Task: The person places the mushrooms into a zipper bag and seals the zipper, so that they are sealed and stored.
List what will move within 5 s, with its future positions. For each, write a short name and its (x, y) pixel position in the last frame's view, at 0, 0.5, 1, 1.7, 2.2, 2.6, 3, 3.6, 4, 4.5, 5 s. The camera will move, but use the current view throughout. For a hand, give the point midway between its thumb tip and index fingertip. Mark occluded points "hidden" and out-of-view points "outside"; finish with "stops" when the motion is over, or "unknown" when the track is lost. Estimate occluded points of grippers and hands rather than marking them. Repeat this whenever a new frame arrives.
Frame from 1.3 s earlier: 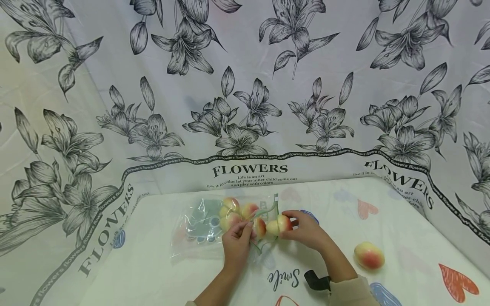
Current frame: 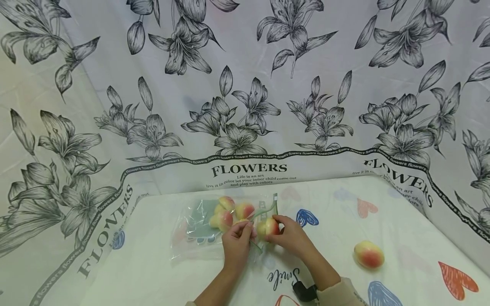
red and yellow toy mushroom: (268, 228) (267, 225) (255, 226) stops
red and yellow toy mushroom: (369, 254) (369, 254) (369, 254) (363, 253) (339, 242) (320, 235) (318, 232) (317, 229) (294, 218) (282, 225) (275, 221)
right hand: (263, 229) (265, 229) (276, 223) (347, 252) (329, 243) (316, 237) (315, 226) (312, 227) (292, 217) (281, 225) (273, 221)

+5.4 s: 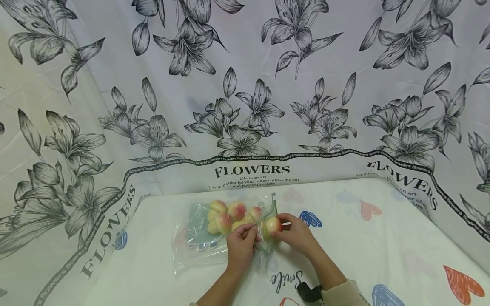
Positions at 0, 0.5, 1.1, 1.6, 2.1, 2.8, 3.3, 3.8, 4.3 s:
clear zipper bag: (225, 230) (225, 230) (225, 230) (225, 230) (225, 231) (231, 234) (238, 238) stops
red and yellow toy mushroom: (272, 226) (269, 230) (270, 233) (268, 234) (267, 234) (284, 240) stops
left hand: (252, 228) (251, 228) (249, 231) (248, 231) (248, 231) (266, 240) (281, 252) (285, 263) (290, 266)
right hand: (268, 226) (269, 230) (268, 233) (268, 233) (271, 231) (285, 214) (282, 220) (281, 231) (282, 233)

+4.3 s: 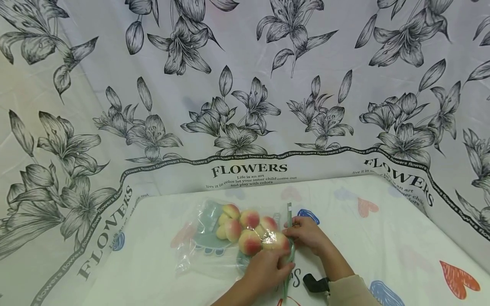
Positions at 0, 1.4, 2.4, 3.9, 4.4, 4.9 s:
left hand: (288, 264) (274, 248) (287, 199) (288, 205) (283, 198) (282, 195)
right hand: (279, 231) (281, 227) (282, 228) (286, 215) (287, 231) (291, 245)

